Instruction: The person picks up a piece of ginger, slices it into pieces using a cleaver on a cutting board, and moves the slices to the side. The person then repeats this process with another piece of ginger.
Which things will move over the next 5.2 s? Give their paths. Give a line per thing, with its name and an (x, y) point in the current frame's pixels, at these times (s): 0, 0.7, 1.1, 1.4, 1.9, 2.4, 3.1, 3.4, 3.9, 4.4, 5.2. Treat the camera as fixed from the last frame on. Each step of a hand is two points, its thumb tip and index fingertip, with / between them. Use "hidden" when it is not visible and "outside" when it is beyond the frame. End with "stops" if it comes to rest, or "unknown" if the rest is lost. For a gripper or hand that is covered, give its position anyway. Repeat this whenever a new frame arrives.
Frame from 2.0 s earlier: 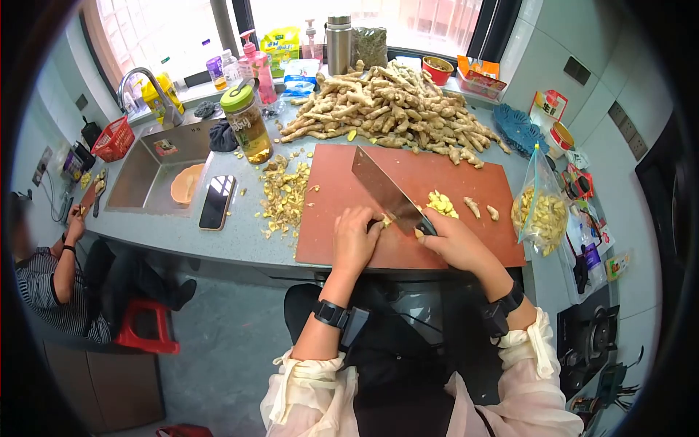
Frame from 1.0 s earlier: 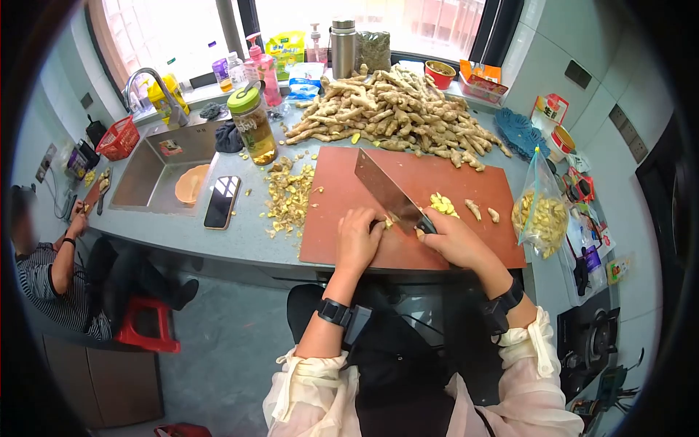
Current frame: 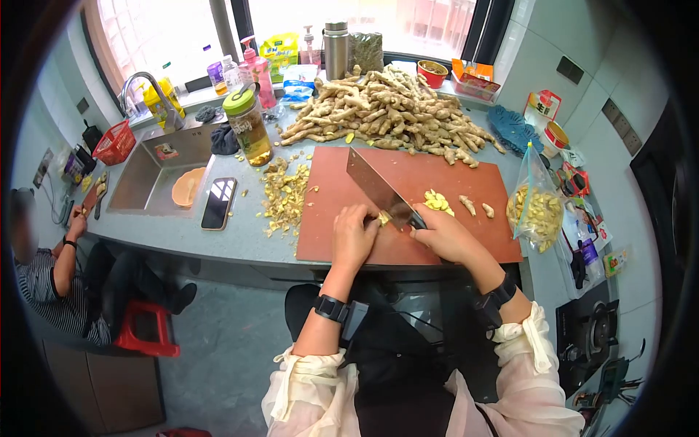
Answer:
steel cleaver with black handle: (382, 192) (381, 198) (385, 192) (386, 195) (372, 196) (381, 194) (371, 191) (399, 187) (444, 182) (457, 187) (477, 188)
small ginger piece: (382, 219) (380, 218) (382, 219) (382, 220) (381, 220) (380, 220) (379, 221) (384, 218) (409, 205) hidden hidden
small heap of yellow ginger slices: (438, 202) (438, 202) (438, 202) (438, 202) (438, 202) (438, 202) (438, 202) (438, 202) (425, 220) (430, 214) (434, 210)
left hand: (377, 221)/(372, 217) (376, 221)/(371, 219) (377, 221)/(372, 219) (378, 222)/(372, 220) (377, 221)/(372, 219) (377, 222)/(372, 221) (377, 222)/(372, 221) (378, 223)/(375, 219) (406, 214)/(404, 208) (414, 213)/(407, 193) (423, 211)/(406, 191)
right hand: (413, 233)/(414, 219) (411, 238)/(415, 227) (411, 238)/(408, 227) (415, 239)/(413, 221) (402, 236)/(405, 224) (411, 236)/(407, 222) (398, 233)/(400, 221) (410, 229)/(408, 220) (449, 226)/(444, 211) (461, 230)/(456, 209) (472, 226)/(468, 210)

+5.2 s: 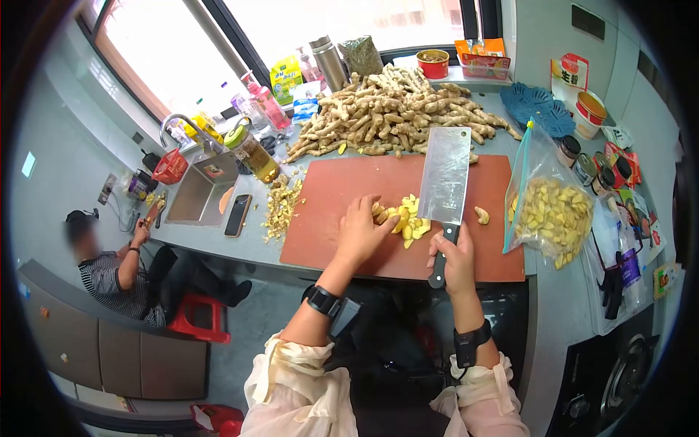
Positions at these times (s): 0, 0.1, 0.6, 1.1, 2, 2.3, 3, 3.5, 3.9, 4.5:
steel cleaver with black handle: (446, 190) (447, 190) (444, 189) (497, 190) (470, 186) (444, 193) (394, 225) (358, 223) (354, 214) (353, 212)
elongated ginger piece: hidden hidden hidden hidden (324, 223) (333, 236) (351, 235) stops
left hand: (392, 219)/(377, 199) (395, 227)/(373, 200) (408, 233)/(398, 202) (434, 207)/(446, 192) (321, 229)/(316, 224) (327, 240)/(328, 233) (344, 237)/(339, 232) stops
right hand: (437, 237)/(437, 218) (438, 235)/(439, 216) (436, 235)/(439, 211) (457, 240)/(466, 229) (447, 235)/(460, 212) (441, 238)/(441, 223) (415, 271)/(414, 251) (382, 265)/(387, 251) (377, 259)/(387, 247) (377, 255)/(383, 241)

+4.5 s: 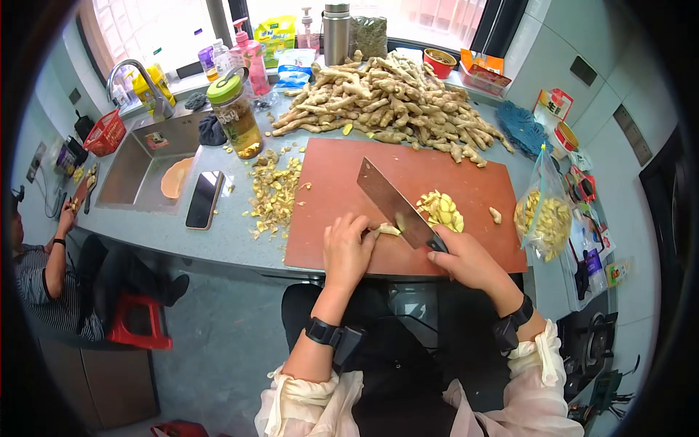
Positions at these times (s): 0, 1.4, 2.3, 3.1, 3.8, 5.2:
steel cleaver with black handle: (398, 205) (399, 203) (382, 201) (389, 207) (394, 204) (388, 209)
right hand: (431, 254)/(431, 239) (431, 252)/(433, 238) (416, 248)/(421, 236) (419, 255)/(413, 225) (432, 252)/(425, 226) (428, 257)/(433, 242)

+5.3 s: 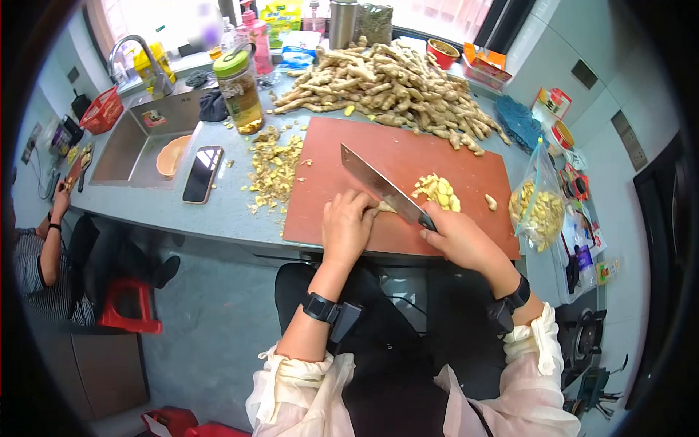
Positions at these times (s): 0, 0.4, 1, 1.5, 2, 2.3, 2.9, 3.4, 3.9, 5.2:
right hand: (424, 234)/(430, 220) (433, 229)/(426, 209) (418, 226)/(413, 200) (433, 237)/(431, 224) (430, 236)/(431, 221) (418, 228)/(420, 213) (422, 235)/(430, 222) (428, 237)/(433, 224) (422, 237)/(426, 221) (423, 236)/(427, 223)

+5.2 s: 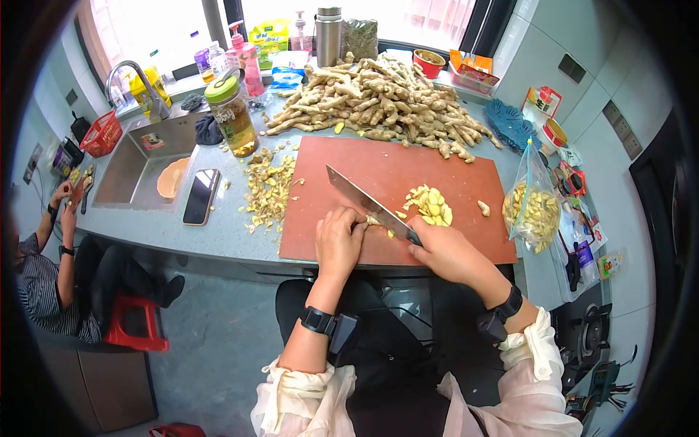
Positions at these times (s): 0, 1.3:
right hand: (413, 247)/(417, 234) (394, 241)/(399, 226)

